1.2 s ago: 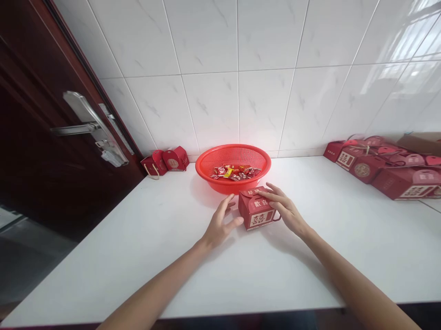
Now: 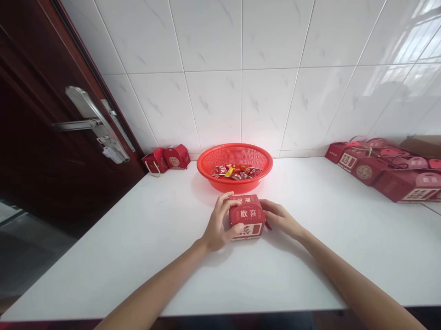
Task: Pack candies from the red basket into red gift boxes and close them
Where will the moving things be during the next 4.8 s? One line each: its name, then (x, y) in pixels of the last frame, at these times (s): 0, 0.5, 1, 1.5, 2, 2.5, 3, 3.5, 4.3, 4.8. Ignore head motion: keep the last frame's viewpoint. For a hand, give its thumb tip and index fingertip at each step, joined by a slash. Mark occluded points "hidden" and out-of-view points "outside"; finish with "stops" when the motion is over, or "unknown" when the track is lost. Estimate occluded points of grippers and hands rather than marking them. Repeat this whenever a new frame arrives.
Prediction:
left hand: (243, 224)/(241, 206) (238, 215)/(237, 210) (239, 215)/(238, 209) (240, 215)/(238, 210) stops
right hand: (259, 210)/(248, 204) (273, 200)/(267, 192) (285, 194)/(276, 184) (272, 200)/(271, 186) (256, 218)/(245, 185) (254, 219)/(239, 203) (255, 220)/(237, 203) (258, 223)/(247, 198) (254, 228)/(247, 193) (256, 230)/(248, 193)

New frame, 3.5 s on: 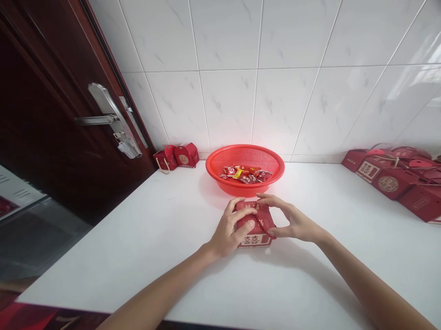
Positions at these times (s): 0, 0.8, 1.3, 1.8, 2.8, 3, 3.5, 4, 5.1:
left hand: (252, 221)/(257, 214) (252, 220)/(257, 210) (252, 220)/(257, 211) (250, 219)/(256, 209) (250, 221)/(256, 215) (250, 222)/(250, 220) (248, 219)/(244, 224) (242, 222)/(242, 221) (253, 227)/(250, 202)
right hand: (268, 231)/(257, 204) (264, 236)/(257, 198) (266, 239)/(257, 197) (270, 230)/(258, 198) (265, 240)/(257, 198) (270, 241)/(256, 198) (267, 245)/(255, 199) (267, 243)/(256, 196) (260, 242)/(257, 195)

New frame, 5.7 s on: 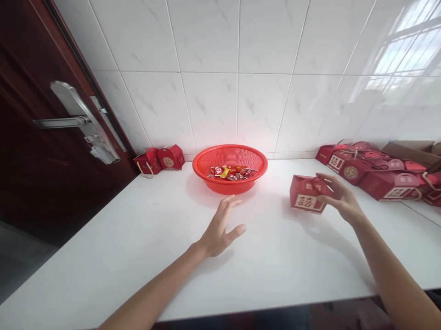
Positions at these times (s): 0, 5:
left hand: (245, 224)/(243, 202) (170, 156)/(170, 155)

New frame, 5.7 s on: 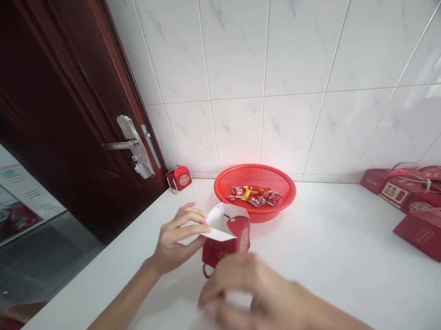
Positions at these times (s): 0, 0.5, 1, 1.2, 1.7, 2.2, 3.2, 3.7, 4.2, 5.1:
red gift box with cord handle: (226, 237) (266, 249) (268, 245) (269, 244) (266, 247) (263, 254) (257, 249) stops
left hand: (205, 228)/(210, 234) (255, 258)/(266, 263) (269, 263)/(266, 267) (270, 253)/(268, 263) (265, 265)/(262, 239) (264, 277)/(257, 230) (272, 207)/(276, 195) (256, 188)/(254, 187) (244, 185)/(242, 182) (253, 185)/(250, 182)

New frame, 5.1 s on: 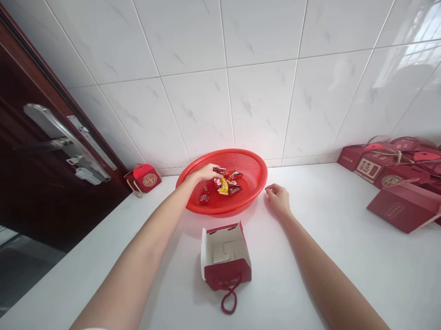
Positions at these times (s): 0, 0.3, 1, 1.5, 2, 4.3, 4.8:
red and white candy packet: hidden hidden (230, 181) (231, 175) (253, 179) (265, 199) (265, 200)
left hand: (226, 179)/(224, 175) (229, 174)/(225, 172) (238, 178)/(233, 178) (238, 167)/(231, 169) (261, 167)/(253, 163) (224, 180)/(223, 179) (229, 178)/(228, 178)

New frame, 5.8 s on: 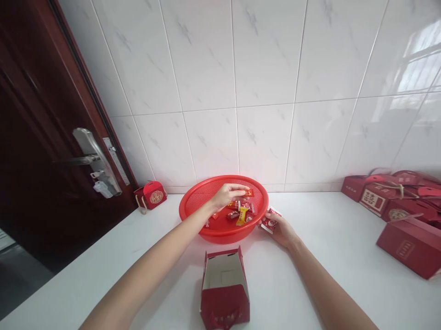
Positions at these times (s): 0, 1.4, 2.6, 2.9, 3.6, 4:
red and white candy packet: (269, 222) (271, 200) (275, 202) (258, 217) (263, 257) (263, 258)
orange wrapped candy: (248, 193) (255, 198) (261, 197) (246, 232) (249, 256) (248, 256)
small red wrapped candy: (214, 214) (214, 214) (214, 214) (214, 214) (216, 215) (218, 206)
left hand: (251, 193)/(250, 192) (256, 200)/(255, 196) (230, 202)/(232, 199) (210, 218)/(211, 212) (214, 220)/(217, 213) (226, 203)/(226, 196)
right hand: (264, 214)/(264, 218) (254, 202)/(258, 201) (263, 193)/(269, 197) (247, 222)/(252, 220) (251, 251)/(254, 254) (251, 251)/(253, 253)

